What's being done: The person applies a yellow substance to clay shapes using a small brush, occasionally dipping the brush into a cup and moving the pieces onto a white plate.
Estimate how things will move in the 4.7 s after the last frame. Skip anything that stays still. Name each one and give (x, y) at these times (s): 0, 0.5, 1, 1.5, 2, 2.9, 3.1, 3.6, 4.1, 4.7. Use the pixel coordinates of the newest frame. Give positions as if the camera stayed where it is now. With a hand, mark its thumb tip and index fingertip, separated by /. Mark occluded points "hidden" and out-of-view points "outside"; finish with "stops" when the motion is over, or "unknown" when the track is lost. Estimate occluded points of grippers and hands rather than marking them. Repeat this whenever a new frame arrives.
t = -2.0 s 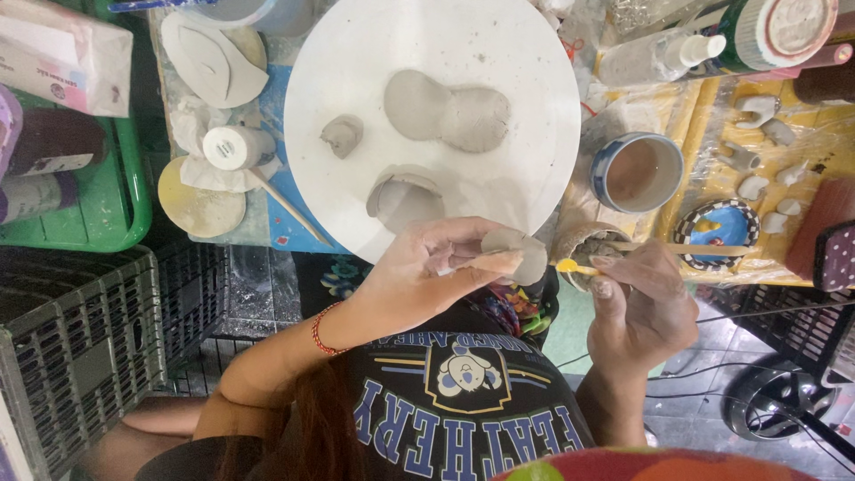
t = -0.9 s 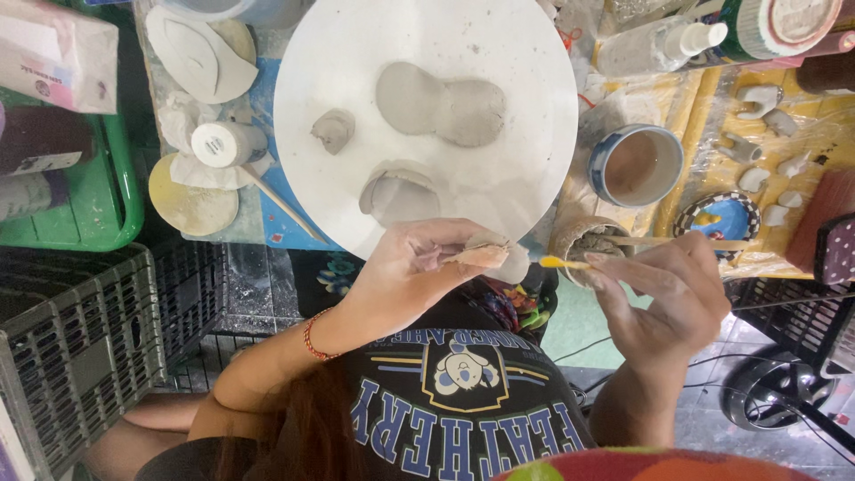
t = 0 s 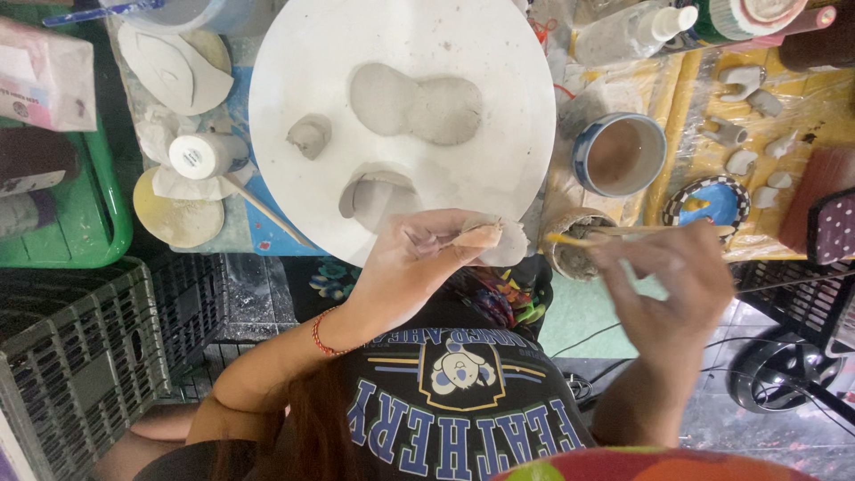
yellow clay tool: (601, 247) (623, 168) (644, 259) (599, 258) (593, 257) (596, 244) (616, 247) (612, 225) (584, 242) (585, 246)
small grey clay disc: (497, 240) (537, 217) (527, 232) (515, 227) (517, 232) (519, 251) (518, 253) (522, 265) stops
left hand: (488, 246)/(502, 228) (523, 245)/(539, 210) (519, 248)/(538, 218) (506, 243)/(525, 210) (505, 249)/(524, 223) (511, 266)/(527, 228) (508, 273)/(528, 235) (511, 282)/(531, 250) (512, 285)/(530, 245) (504, 276)/(522, 239)
right hand: (591, 242)/(607, 241) (632, 179)/(634, 183) (633, 244)/(652, 251) (572, 261)/(598, 262) (587, 266)/(604, 255) (596, 251)/(615, 236) (609, 242)/(628, 232) (593, 230)/(611, 213) (583, 244)/(597, 227) (584, 243)/(598, 231)

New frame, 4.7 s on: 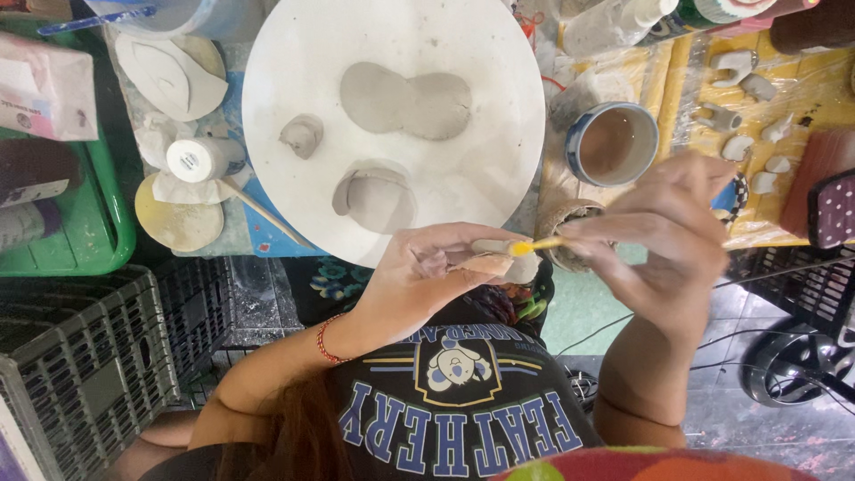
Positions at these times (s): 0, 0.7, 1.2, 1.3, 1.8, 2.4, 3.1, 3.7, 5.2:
yellow clay tool: (568, 240) (540, 237) (545, 248) (539, 241) (539, 249) (506, 187) (479, 190) stops
small grey clay disc: (508, 261) (494, 234) (479, 225) (479, 221) (460, 213) (393, 216) (499, 281) (631, 149) (483, 112)
left hand: (494, 274)/(512, 236) (482, 245)/(501, 212) (471, 235)/(490, 198) (471, 235)/(491, 199) (446, 217)/(468, 179) (373, 228)/(377, 181) (478, 291)/(491, 223) (399, 242)/(372, 185) (373, 221)/(364, 181)
right hand: (573, 239)/(586, 225) (539, 239)/(559, 240) (543, 246)/(561, 246) (541, 243)/(559, 243) (542, 248)/(553, 242) (501, 203)/(513, 204) (512, 258)/(500, 258) (619, 156)/(645, 156) (499, 125)/(481, 107)

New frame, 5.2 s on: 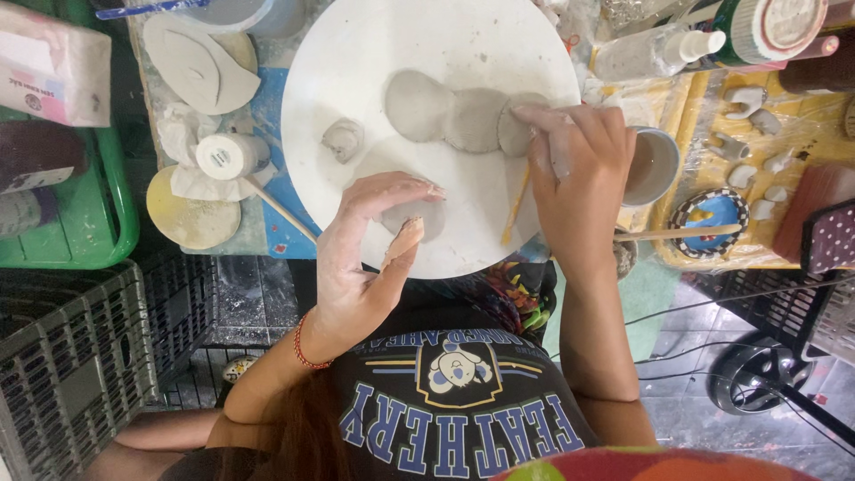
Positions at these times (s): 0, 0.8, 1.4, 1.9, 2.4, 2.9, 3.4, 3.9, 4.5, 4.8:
yellow clay tool: (517, 200) (517, 200) (517, 200) (517, 200) (531, 172) (565, 153) (519, 200) (452, 214) (409, 203) (417, 200)
small grey clay disc: (522, 126) (528, 131) (531, 137) (535, 135) (521, 111) (480, 68) (348, 70) (338, 174) (352, 189) (355, 191)
curved grey clay disc: (373, 197) (373, 197) (373, 197) (373, 197) (391, 206) (419, 219) (486, 173) (479, 80) stops
round white turntable plate: (432, 132) (432, 132) (432, 132) (432, 132) (435, 134) (425, 130) (408, 128) (418, 129) stops
two-lobed flat clay slab: (446, 114) (446, 114) (446, 114) (446, 114) (441, 116) (414, 114) (382, 150) (417, 176) (424, 180) (424, 180)
round clay base with raised rim: (414, 214) (414, 214) (414, 214) (414, 214) (425, 218) (454, 211) (479, 131) (434, 67) (427, 75) (427, 75)
small rough clay lump: (342, 139) (342, 139) (342, 139) (342, 139) (349, 175) (357, 209) (444, 229) (505, 140) stops
left hand: (418, 230)/(416, 190) (393, 217)/(383, 177) (361, 169)/(357, 118) (334, 130)/(337, 75) (344, 162)/(358, 98) (355, 188)/(343, 119) (355, 195)/(335, 143) (360, 215)/(363, 158) (375, 188)/(355, 153) (373, 188)/(358, 157)
right hand: (536, 140)/(522, 121) (518, 152)/(519, 127) (519, 157)/(523, 128) (512, 160)/(527, 123) (515, 196)/(550, 183) (578, 175)/(584, 174) (540, 211)/(536, 186) (473, 219)/(472, 202) (437, 204)/(427, 192) (450, 206)/(439, 198)

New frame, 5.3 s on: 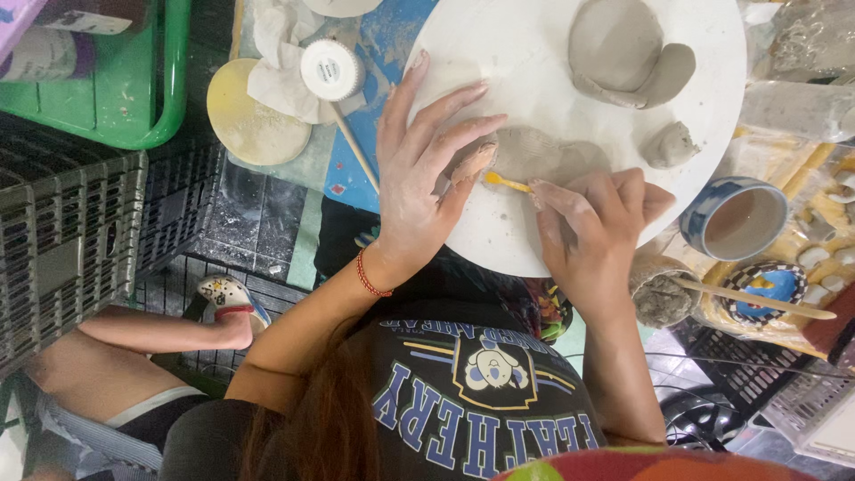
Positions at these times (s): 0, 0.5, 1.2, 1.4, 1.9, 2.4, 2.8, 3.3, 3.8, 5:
yellow clay tool: (534, 191) (534, 190) (552, 178) (546, 175) (541, 167) (547, 167) (547, 168) (546, 166) (545, 168) (539, 174)
left hand: (491, 156)/(505, 126) (492, 154)/(503, 126) (481, 147)/(500, 126) (480, 150)/(497, 127) (481, 151)/(494, 124) (480, 151)/(494, 126) (481, 155)/(482, 118) (463, 155)/(474, 116) (463, 158)/(473, 114) (452, 161)/(469, 115)
right hand: (538, 209)/(539, 193) (538, 205)/(544, 192) (557, 185)/(563, 182) (546, 183)/(562, 180) (551, 184)/(564, 179) (553, 175)/(564, 182) (556, 176)/(568, 180) (552, 179)/(564, 176) (551, 175)/(565, 175) (550, 187)/(563, 188)

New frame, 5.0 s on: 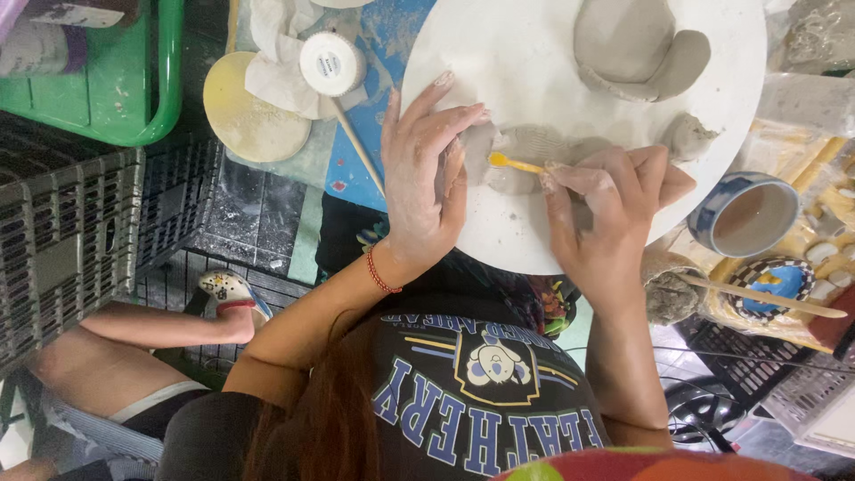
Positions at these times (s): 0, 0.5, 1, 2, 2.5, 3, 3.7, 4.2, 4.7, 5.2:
yellow clay tool: (545, 171) (542, 193) (609, 223) (675, 179) (504, 222) stops
small grey clay disc: (470, 150) (470, 148) (469, 156) (500, 225) (490, 194) (475, 142) (475, 115) (490, 99) stops
curved grey clay disc: (685, 63) (685, 63) (685, 63) (565, 24) (640, 15) (682, 42) (713, 105) (616, 278) (600, 274) (595, 279)
two-lobed flat clay slab: (552, 159) (552, 159) (557, 165) (593, 157) (574, 157) (555, 154) stops
round clay base with raised rim: (624, 39) (624, 39) (616, 39) (508, 65) (563, 25) (630, 22) (648, 34) (662, 53) stops
small rough clay lump: (687, 136) (687, 136) (685, 134) outside (683, 57) (678, 98) (671, 150) (666, 172) stops
left hand: (454, 157)/(472, 109) (453, 157)/(468, 111) (464, 169)/(468, 116) (522, 232)/(545, 190) (491, 177)/(504, 148) (494, 161)/(500, 110) (482, 146)/(494, 90) (586, 312)/(592, 259) (584, 283)/(583, 263) (610, 277)/(609, 266)
right hand: (554, 183)/(568, 184) (545, 200)/(554, 199) (614, 238)/(624, 241) (658, 187)/(674, 194) (628, 87)/(714, 6) (611, 106)/(636, 74) (709, 148)/(726, 127) (581, 280)/(626, 319) (608, 261)/(588, 254) (615, 270)/(589, 235)

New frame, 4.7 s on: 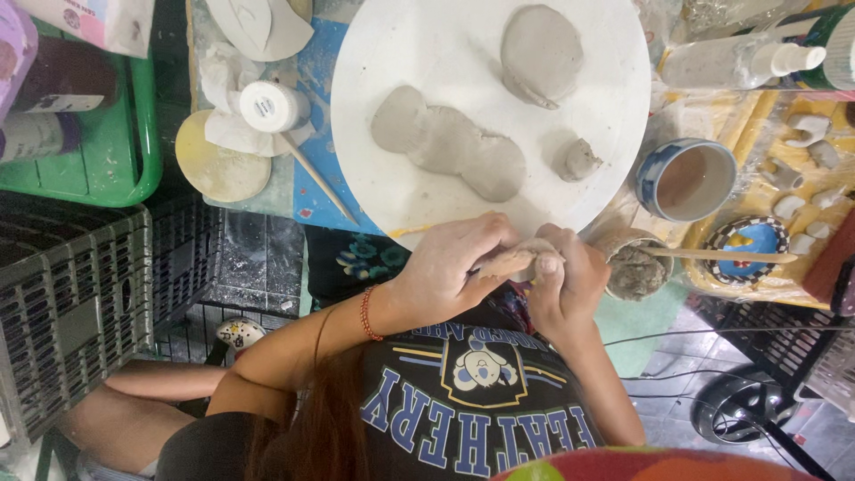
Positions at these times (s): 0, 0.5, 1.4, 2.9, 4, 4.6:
yellow clay tool: (421, 231) (421, 231) (421, 231) (715, 213) (687, 306) (660, 292)
curved grey clay disc: (534, 259) (529, 265) (562, 252) (534, 233) (544, 258) (537, 254)
left hand: (519, 269)/(513, 251) (533, 259)/(535, 250) (565, 271)/(550, 256) (540, 248)/(558, 213) (537, 267)/(544, 238) (527, 266)/(536, 235)
right hand: (543, 247)/(535, 245) (553, 255)/(531, 226) (588, 262)/(554, 245) (696, 219)/(711, 216) (679, 290)/(689, 285) (659, 283)/(667, 274)

